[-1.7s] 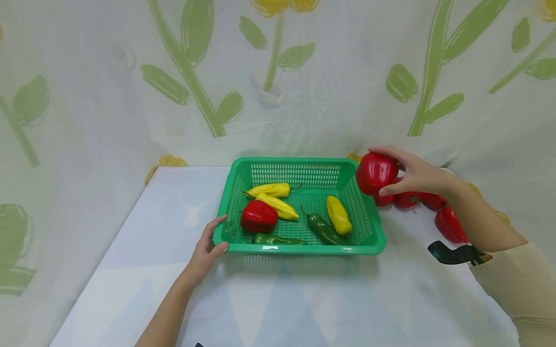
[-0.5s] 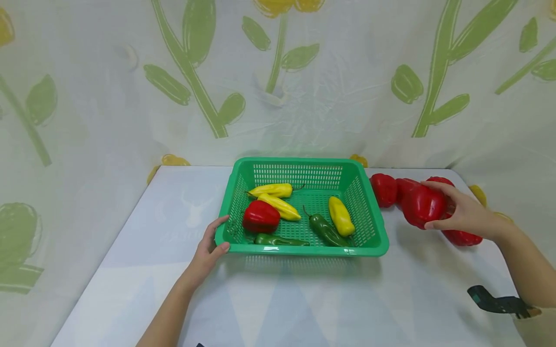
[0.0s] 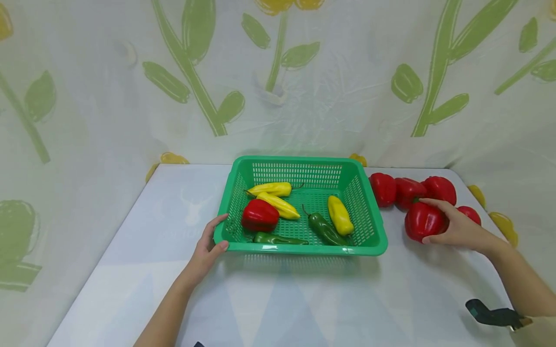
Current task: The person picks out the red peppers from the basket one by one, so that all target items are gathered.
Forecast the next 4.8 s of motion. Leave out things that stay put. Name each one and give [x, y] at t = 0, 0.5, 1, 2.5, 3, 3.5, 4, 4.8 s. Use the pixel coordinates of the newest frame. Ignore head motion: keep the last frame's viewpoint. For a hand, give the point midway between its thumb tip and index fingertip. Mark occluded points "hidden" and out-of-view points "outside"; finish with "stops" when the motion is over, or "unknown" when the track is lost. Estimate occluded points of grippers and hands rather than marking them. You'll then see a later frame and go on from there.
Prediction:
right hand: [424, 223] [422, 228] [427, 227] [421, 202] [408, 188] [387, 175] [359, 167] [317, 162]

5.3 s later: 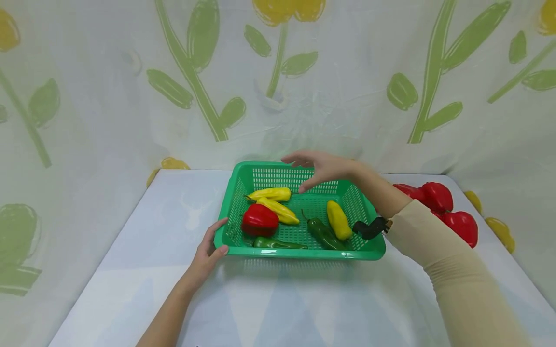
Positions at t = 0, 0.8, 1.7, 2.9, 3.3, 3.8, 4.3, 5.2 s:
red bell pepper: [260, 221] [260, 221] [259, 222] [260, 213] [263, 203] [274, 191] [289, 182] [329, 177]
right hand: [288, 176] [255, 204] [257, 223] [257, 214] [261, 202] [272, 191] [287, 182] [331, 176]

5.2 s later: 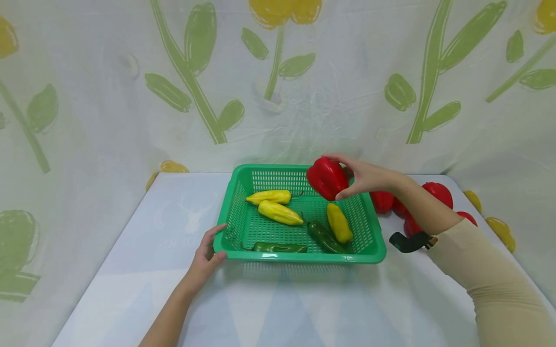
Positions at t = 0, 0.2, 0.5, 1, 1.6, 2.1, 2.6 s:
red bell pepper: [328, 178] [339, 179] [358, 179] [384, 187] [397, 210] [395, 223] hidden
right hand: [329, 178] [341, 177] [359, 178] [386, 188] [401, 213] [397, 227] unknown

